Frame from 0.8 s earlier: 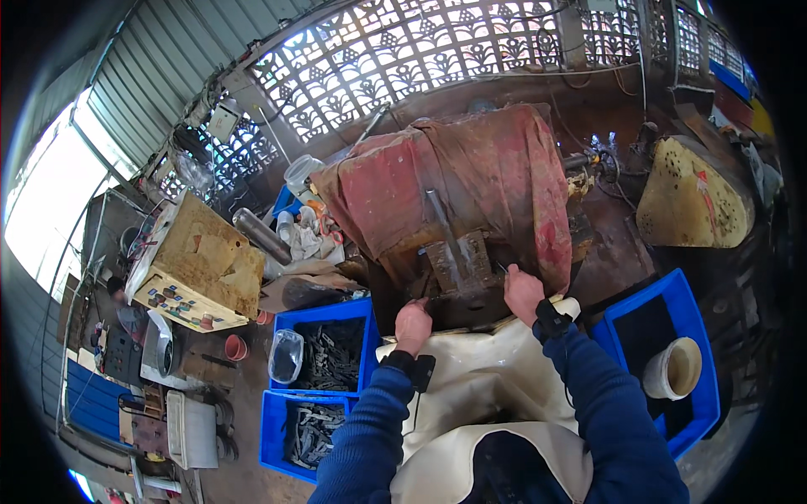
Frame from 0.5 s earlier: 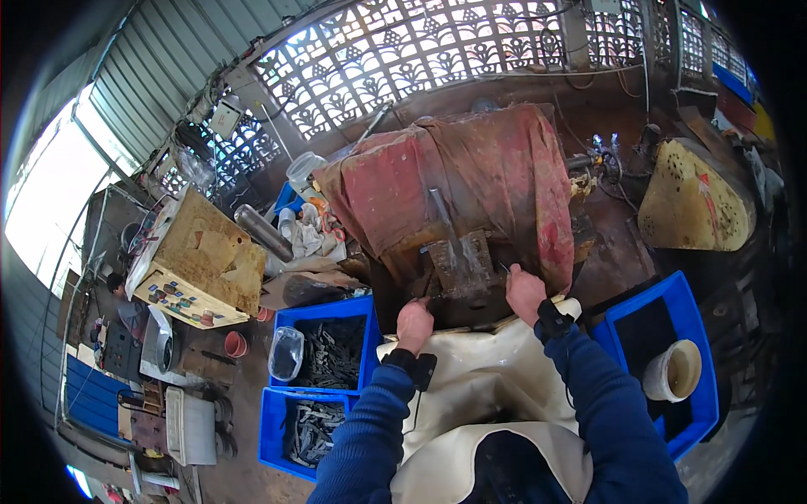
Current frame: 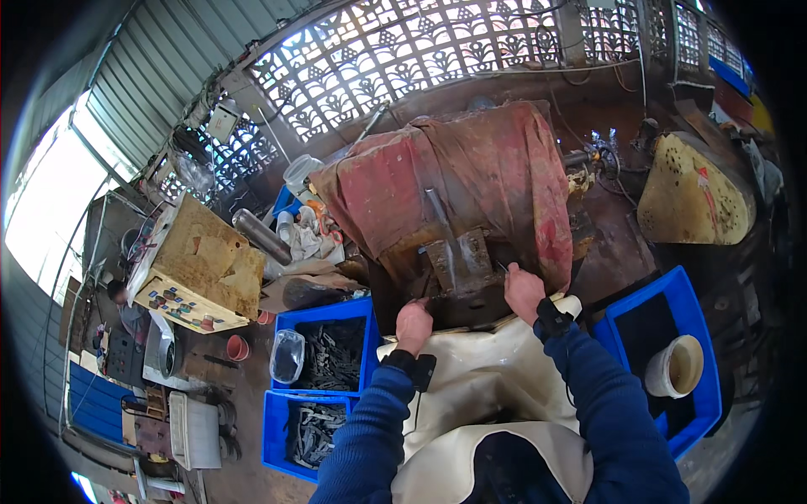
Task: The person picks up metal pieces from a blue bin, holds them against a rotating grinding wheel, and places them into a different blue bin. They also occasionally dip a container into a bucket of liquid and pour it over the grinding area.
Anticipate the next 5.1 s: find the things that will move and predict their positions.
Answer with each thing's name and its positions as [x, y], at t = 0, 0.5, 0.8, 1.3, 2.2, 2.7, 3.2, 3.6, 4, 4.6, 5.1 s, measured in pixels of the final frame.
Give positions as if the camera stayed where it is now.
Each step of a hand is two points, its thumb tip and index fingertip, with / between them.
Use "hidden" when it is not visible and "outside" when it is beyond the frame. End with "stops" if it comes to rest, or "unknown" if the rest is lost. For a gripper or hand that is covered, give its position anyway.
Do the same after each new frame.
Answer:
dark flat metal piece: [503, 267] [504, 267] [504, 268] [507, 269] [422, 182] stops
right hand: [509, 277]/[514, 275] [510, 278]/[514, 276] [509, 277]/[514, 276] [510, 274]/[516, 274] [426, 191]/[438, 191] stops

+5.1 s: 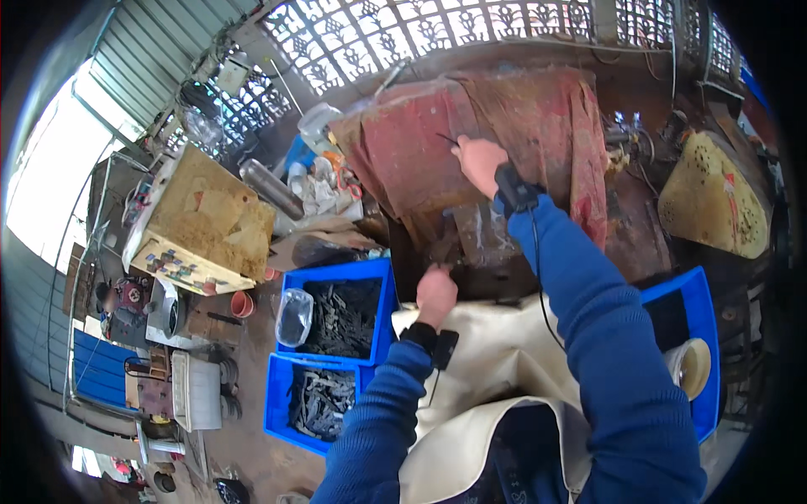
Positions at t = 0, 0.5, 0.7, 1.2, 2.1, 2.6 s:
dark flat metal piece: [449, 140] [489, 335] [490, 354] [529, 272] [554, 229] [549, 232]
dark flat metal piece: [444, 265] [436, 233] [451, 248] [451, 250] [463, 237] [476, 253]
rusty metal clamp jig with lever handle: [485, 231] [498, 265] [501, 270] stops
left hand: [444, 278]/[449, 268] [434, 254]/[437, 241] [449, 264]/[447, 261] [445, 268]/[440, 271] [453, 256]/[459, 242] [454, 261]/[470, 252]
right hand: [455, 148]/[466, 150] [496, 333]/[497, 323] [500, 354]/[499, 345] [515, 287]/[518, 290] [554, 240]/[558, 240] [552, 244]/[558, 247]

